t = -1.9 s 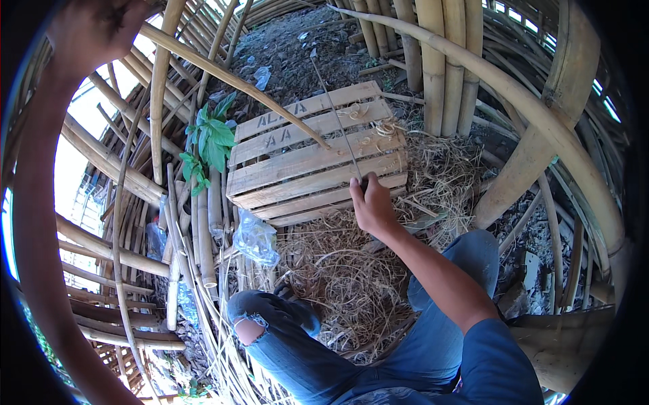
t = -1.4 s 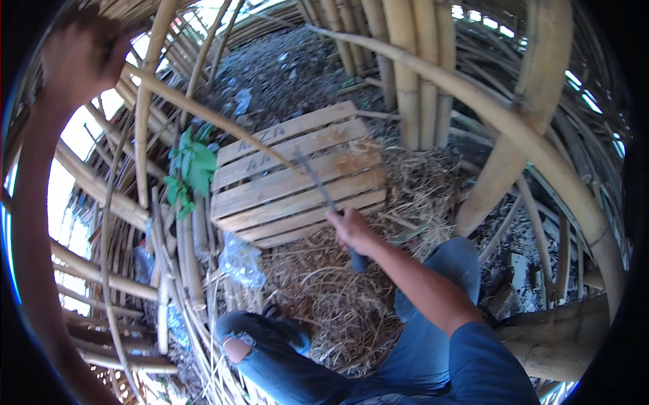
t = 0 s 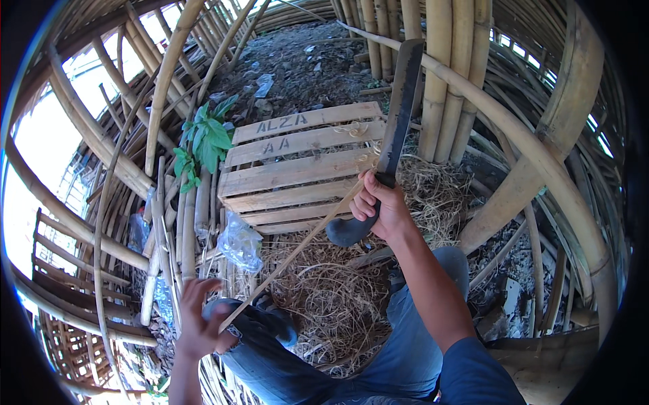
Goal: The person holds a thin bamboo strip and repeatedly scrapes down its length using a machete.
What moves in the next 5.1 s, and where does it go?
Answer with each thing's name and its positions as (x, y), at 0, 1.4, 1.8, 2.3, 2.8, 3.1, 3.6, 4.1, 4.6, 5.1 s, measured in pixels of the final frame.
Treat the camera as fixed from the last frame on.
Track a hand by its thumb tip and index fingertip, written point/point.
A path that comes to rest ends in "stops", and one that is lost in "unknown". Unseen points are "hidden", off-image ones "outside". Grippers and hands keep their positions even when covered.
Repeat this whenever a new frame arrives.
machete with dark handle: (396, 127) (285, 195) (304, 153) (337, 150) (412, 127) (405, 122) (258, 267) (259, 268) (269, 237) (281, 227)
thin bamboo strip: (294, 253) (285, 236) (284, 245) (295, 275) (350, 270) (321, 265) (298, 255) (297, 262) (304, 259) (307, 247)
left hand: (224, 301)/(220, 283) (266, 293)/(262, 298) (263, 312)/(261, 315) (297, 264)/(310, 285) (316, 319)/(351, 341) (303, 304)/(325, 313) (290, 288)/(304, 300) (290, 297)/(300, 312) (291, 303)/(299, 321) (289, 311)/(295, 330)
right hand: (370, 171)/(360, 177) (324, 211)/(355, 204) (331, 194)/(362, 199) (320, 204)/(331, 221) (387, 155)/(383, 164) (416, 148)/(390, 170) (298, 276)/(330, 260) (301, 279)/(329, 259) (316, 255)/(345, 247) (331, 240)/(364, 228)

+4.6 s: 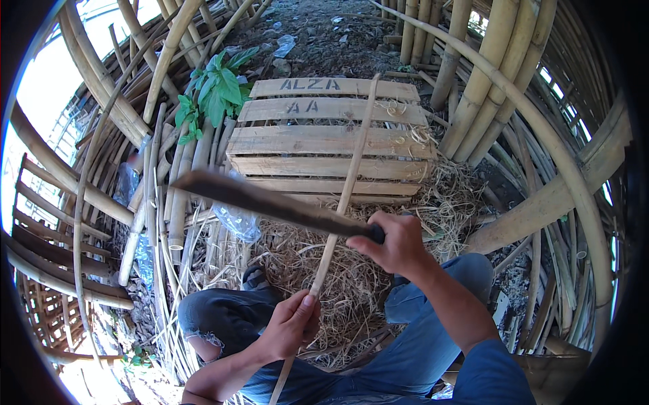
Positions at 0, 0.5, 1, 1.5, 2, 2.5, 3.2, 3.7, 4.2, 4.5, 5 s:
machete with dark handle: (294, 212) (312, 203) (334, 175) (390, 107) (443, 106) (376, 99) (283, 230) (295, 223) (296, 244) (315, 200) (320, 205)
thin bamboo strip: (331, 243) (337, 229) (345, 230) (353, 237) (363, 231) (302, 235) (302, 246) (307, 252) (312, 246) (316, 247) (325, 246)
left hand: (310, 293)/(315, 314) (307, 302)/(310, 323) (309, 313)/(312, 331) (305, 307)/(307, 325) (311, 320)/(312, 335) (285, 275)/(295, 302) (288, 278)/(294, 308) (292, 283)/(299, 314) (294, 288)/(296, 321) (295, 293)/(298, 324) (298, 302)/(298, 333)
right hand: (351, 242)/(377, 235) (372, 227)/(402, 218) (383, 199)/(405, 191) (415, 146)/(428, 155) (447, 135)/(453, 163) (392, 180)/(395, 176) (348, 252)/(358, 231) (353, 244)/(365, 230) (354, 244)/(373, 231) (360, 223)/(380, 208) (372, 214)/(390, 202)

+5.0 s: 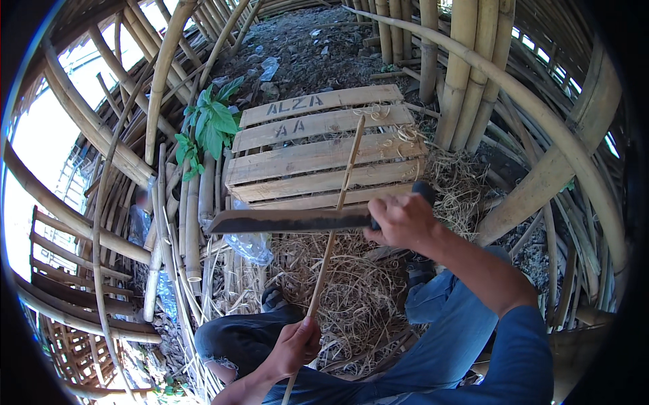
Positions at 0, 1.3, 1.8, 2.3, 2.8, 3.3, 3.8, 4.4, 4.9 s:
machete with dark handle: (316, 220) (342, 173) (369, 123) (355, 143) (390, 104) (373, 85) (303, 159) (278, 266) (286, 212)
thin bamboo strip: (327, 258) (336, 257) (344, 254) (342, 253) (352, 243) (293, 233) (294, 252) (299, 257) (306, 262)
left hand: (307, 315)/(311, 344) (306, 330)/(311, 356) (310, 327)/(312, 351) (311, 330)/(312, 351) (311, 328)/(315, 345) (286, 297)/(306, 312) (286, 276)/(312, 294) (291, 278)/(313, 302) (297, 286)/(317, 314)
right hand: (368, 220)/(384, 206) (387, 189)/(405, 176) (405, 158)/(421, 161) (403, 168)/(421, 160) (424, 144)/(439, 150) (403, 162)/(417, 153) (367, 199)/(376, 186) (340, 254)/(343, 234) (349, 225)/(355, 210)

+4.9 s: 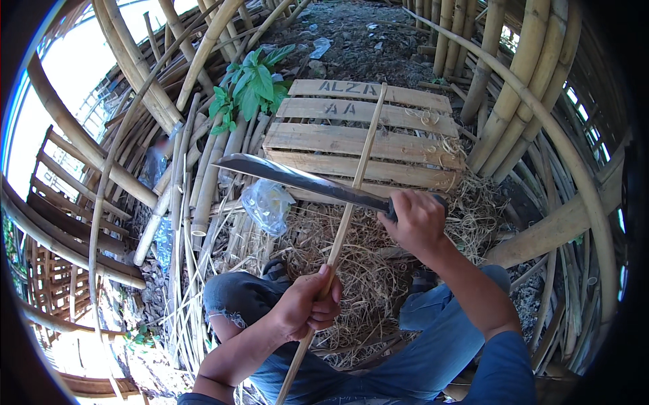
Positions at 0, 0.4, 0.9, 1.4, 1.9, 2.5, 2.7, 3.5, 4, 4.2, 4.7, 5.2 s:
machete with dark handle: (327, 187) (344, 156) (339, 187) (365, 151) (364, 163) (376, 145) (383, 141) (397, 136) (395, 155) (440, 119) (400, 131) (453, 115)
thin bamboo strip: (339, 241) (349, 243) (345, 235) (358, 231) (359, 232) (360, 232) (358, 231) (358, 238) (358, 244) (358, 244) (354, 234) (392, 232)
left hand: (322, 263)/(337, 295) (328, 274)/(337, 308) (322, 276)/(333, 309) (324, 286)/(333, 322) (321, 291)/(327, 324) (319, 290)/(323, 324) (318, 289)/(321, 323) (311, 294)/(311, 326) (308, 303)/(304, 335) (310, 297)/(314, 330) (334, 257)/(353, 286) (360, 272)/(382, 300)
right hand: (383, 216)/(395, 203) (396, 198)/(412, 191) (391, 209)/(408, 201) (414, 183)/(427, 178) (418, 182)/(433, 176) (423, 174)/(439, 169) (423, 177)/(438, 172) (429, 171)/(443, 166) (434, 177)/(446, 172) (445, 165)/(457, 165) (381, 208)/(394, 205) (420, 170)/(430, 168)

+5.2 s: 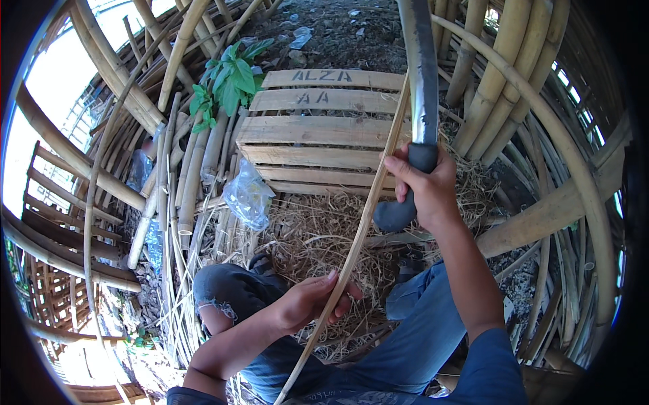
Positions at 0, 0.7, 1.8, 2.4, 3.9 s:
machete with dark handle: (425, 96) (461, 91) (280, 266) (282, 241) (323, 201)
thin bamboo strip: (363, 225) (388, 226) (325, 224) (324, 219) (352, 210)
left hand: (332, 266)/(359, 294) (331, 315)/(350, 335) (314, 274)/(328, 281) (310, 276)/(328, 272) (312, 294)/(325, 291)
right hand: (390, 158)/(403, 155) (431, 120)/(441, 125) (315, 278)/(360, 250) (325, 263)/(368, 237) (361, 217)/(403, 202)

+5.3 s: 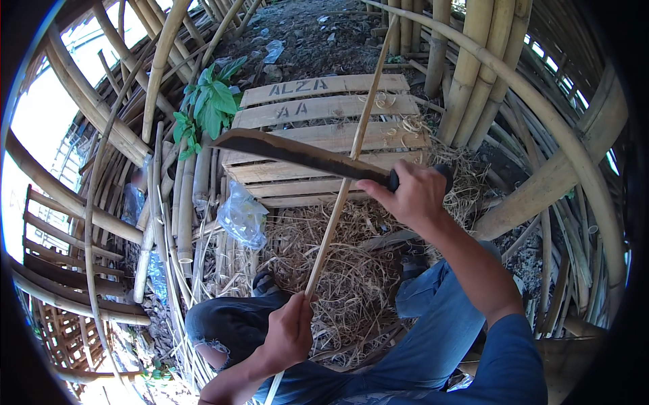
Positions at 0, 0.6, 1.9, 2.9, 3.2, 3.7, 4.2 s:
machete with dark handle: (324, 161) (325, 206) (293, 268) (315, 177) (312, 235) (313, 230) (321, 175)
thin bamboo strip: (339, 208) (344, 212) (326, 218) (342, 209) (344, 202) (349, 201) (354, 203)
left hand: (307, 305)/(314, 300) (311, 308)/(317, 303) (300, 296)/(320, 311) (306, 309)/(323, 324) (305, 307)/(323, 322) (307, 308)/(322, 323) (306, 313)/(321, 328)
right hand: (360, 191)/(399, 190) (354, 225)/(393, 204) (330, 278)/(368, 245) (357, 217)/(393, 195) (357, 235)/(393, 208) (358, 237)/(392, 208) (375, 199)/(405, 187)

